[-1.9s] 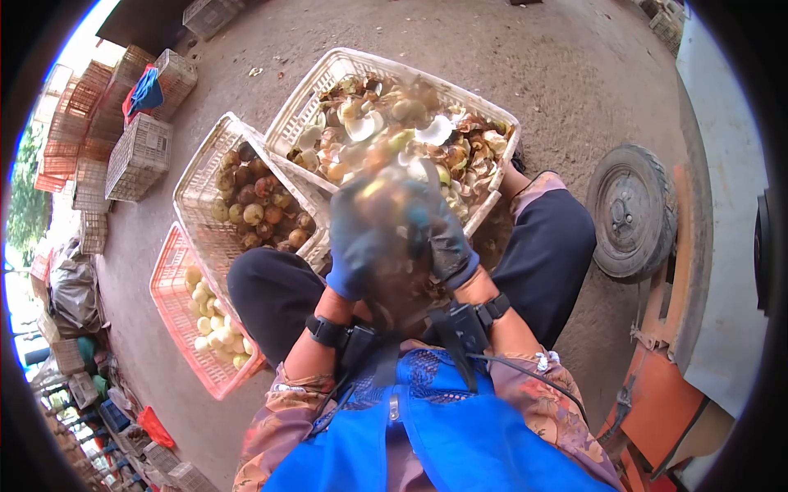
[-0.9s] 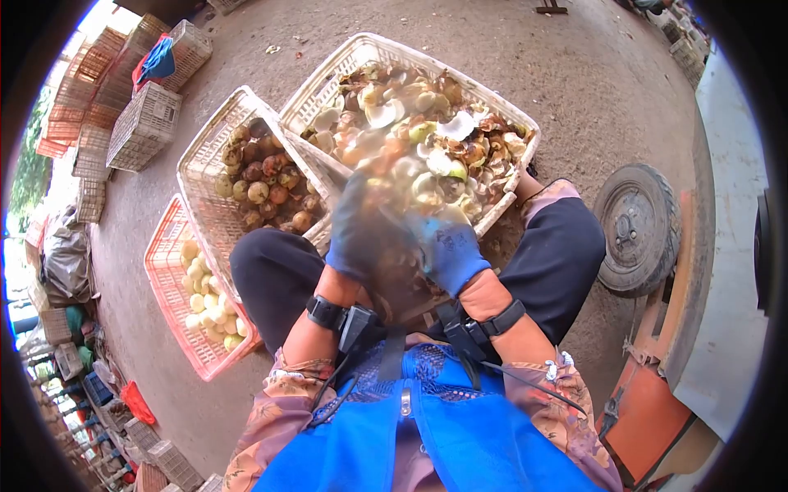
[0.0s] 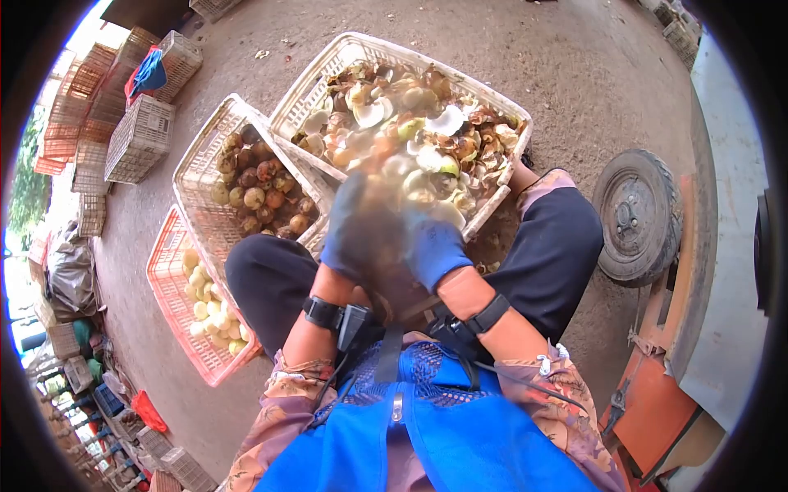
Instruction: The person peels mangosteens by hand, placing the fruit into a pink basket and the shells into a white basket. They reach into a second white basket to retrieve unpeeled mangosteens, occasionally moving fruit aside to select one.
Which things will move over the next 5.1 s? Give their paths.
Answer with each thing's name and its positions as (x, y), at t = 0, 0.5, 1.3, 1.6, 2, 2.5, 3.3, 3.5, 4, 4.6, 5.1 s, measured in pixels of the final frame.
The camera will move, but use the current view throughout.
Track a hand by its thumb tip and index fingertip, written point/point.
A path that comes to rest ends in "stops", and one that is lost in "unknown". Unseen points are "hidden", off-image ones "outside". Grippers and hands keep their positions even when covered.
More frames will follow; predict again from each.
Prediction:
pale yellowish round bulb: (382, 209) (388, 202) (402, 189) (397, 192) (386, 179) (391, 188) (396, 196) (398, 195) (397, 194) (400, 195) (409, 193)
small curved paring knife: hidden hidden hidden (443, 168) (455, 167) (423, 192) (424, 201) hidden hidden hidden hidden
left hand: (354, 190)/(371, 190) (363, 182)/(383, 184) (413, 206)/(402, 173) (401, 211)/(397, 183) (389, 213)/(392, 168) (405, 210)/(380, 170) (405, 211)/(383, 184) (406, 211)/(383, 182) (403, 210)/(383, 185) (405, 212)/(383, 183) (409, 215)/(389, 183)
right hand: (407, 236)/(410, 226) (409, 211)/(413, 196) (406, 184)/(403, 169) (417, 190)/(419, 188) (432, 187)/(438, 156) (426, 207)/(420, 182) (423, 218)/(429, 214) (432, 220)/(437, 208) (434, 219)/(436, 210) (434, 221)/(434, 211) (431, 207)/(437, 197)

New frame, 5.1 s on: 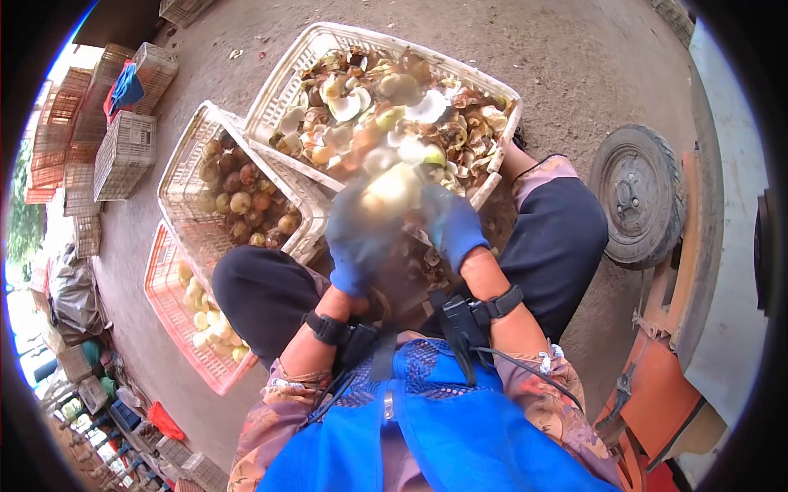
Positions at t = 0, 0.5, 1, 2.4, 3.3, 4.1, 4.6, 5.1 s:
pale yellowish round bulb: (389, 193) (384, 198) (365, 176) (402, 186) (389, 189) (159, 289) hidden hidden
small curved paring knife: hidden (447, 159) (457, 161) hidden (445, 170) (447, 175) (468, 166) (455, 170)
left hand: (392, 217)/(366, 185) (391, 227)/(365, 189) (375, 214)/(362, 179) (411, 217)/(384, 164) (398, 205)/(378, 160) (149, 302)/(150, 283) (152, 248)/(163, 235) (276, 235)/(276, 224)
right hand: (415, 204)/(422, 192) (421, 186)/(417, 184) (438, 175)/(436, 174) (412, 185)/(414, 178) (418, 180)/(414, 178) (446, 189)/(444, 171) (451, 184)/(450, 171) (440, 181)/(442, 177)

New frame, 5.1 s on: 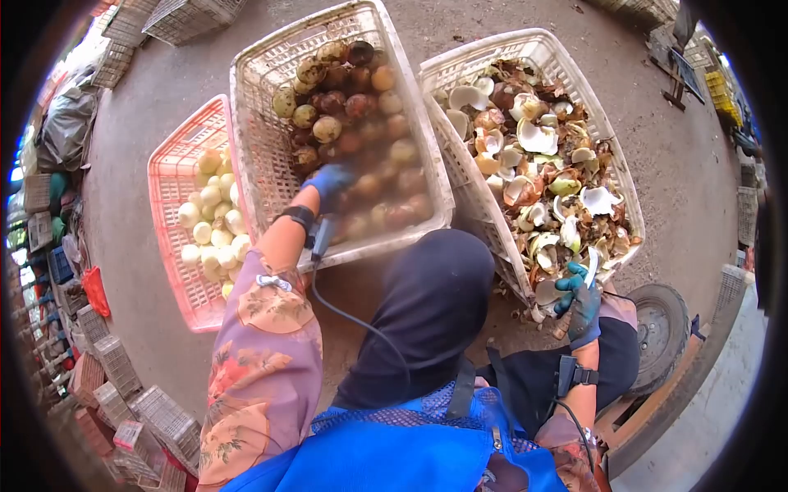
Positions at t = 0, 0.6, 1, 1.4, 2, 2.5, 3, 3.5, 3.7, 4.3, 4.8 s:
small curved paring knife: (590, 273) (587, 270) (586, 279) (574, 262) (572, 248) (559, 335) (552, 314) (549, 303) (553, 290) hidden hidden
reddish-brown round bulb: hidden hidden hidden hidden (352, 129) (532, 293) (542, 293) (543, 290) (554, 292) (577, 267) (570, 268)
left hand: (348, 188)/(355, 178) (406, 214)/(407, 206) (381, 193)/(393, 185) (401, 211)/(413, 199) (328, 102)/(373, 106) (534, 287)/(543, 265) (561, 270)/(561, 264) (569, 281)/(555, 264) (560, 263)/(562, 279) (580, 267)/(579, 248) (568, 295)/(581, 292)
right hand: (577, 275)/(572, 266) (575, 274)/(570, 267) (567, 272)/(566, 264) (563, 275)/(565, 266) (568, 280)/(567, 262) (552, 357)/(567, 332) (551, 340)/(562, 320) (545, 323)/(553, 310) (552, 309)/(560, 292) (552, 267)/(556, 253) (566, 271)/(570, 267)

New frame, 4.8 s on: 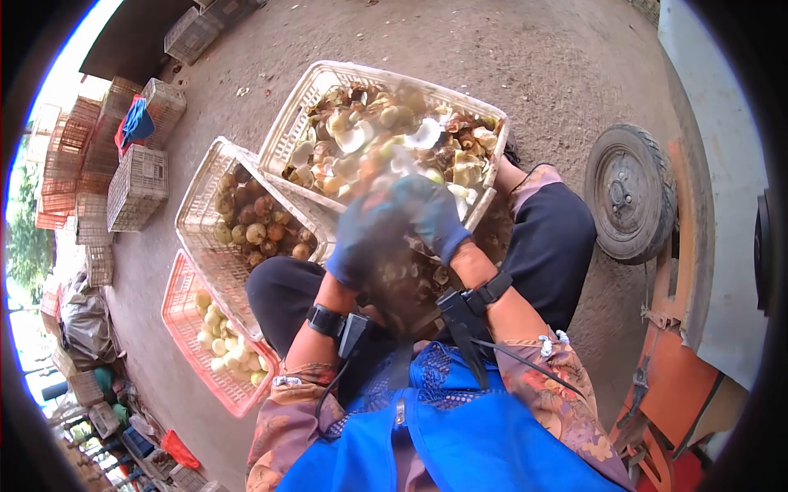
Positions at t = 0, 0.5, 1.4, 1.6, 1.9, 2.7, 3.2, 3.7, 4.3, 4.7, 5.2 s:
small curved paring knife: hidden (440, 154) (387, 232) hidden hidden hidden hidden hidden hidden hidden hidden
reddish-brown round bulb: (385, 203) (396, 202) (360, 206) (361, 209) (364, 214) (364, 216) (371, 215) (373, 218) (378, 219) stops
left hand: (395, 221)/(402, 211) (400, 220)/(396, 191) (339, 197)/(358, 188) (367, 201)/(362, 190) (359, 205)/(361, 193) (361, 201)/(361, 195) (380, 201)/(372, 186) (373, 199)/(369, 188) (375, 205)/(384, 207) (378, 198)/(384, 199) (363, 189)/(385, 194)
right hand: (398, 206)/(398, 201) (413, 190)/(423, 168) (393, 230)/(393, 219) (386, 238)/(393, 233) (384, 251)/(389, 237) (385, 248)/(389, 239) (394, 243)/(402, 235) (392, 248)/(396, 240) (404, 239)/(406, 230) (405, 236)/(405, 224) (408, 228)/(406, 215)

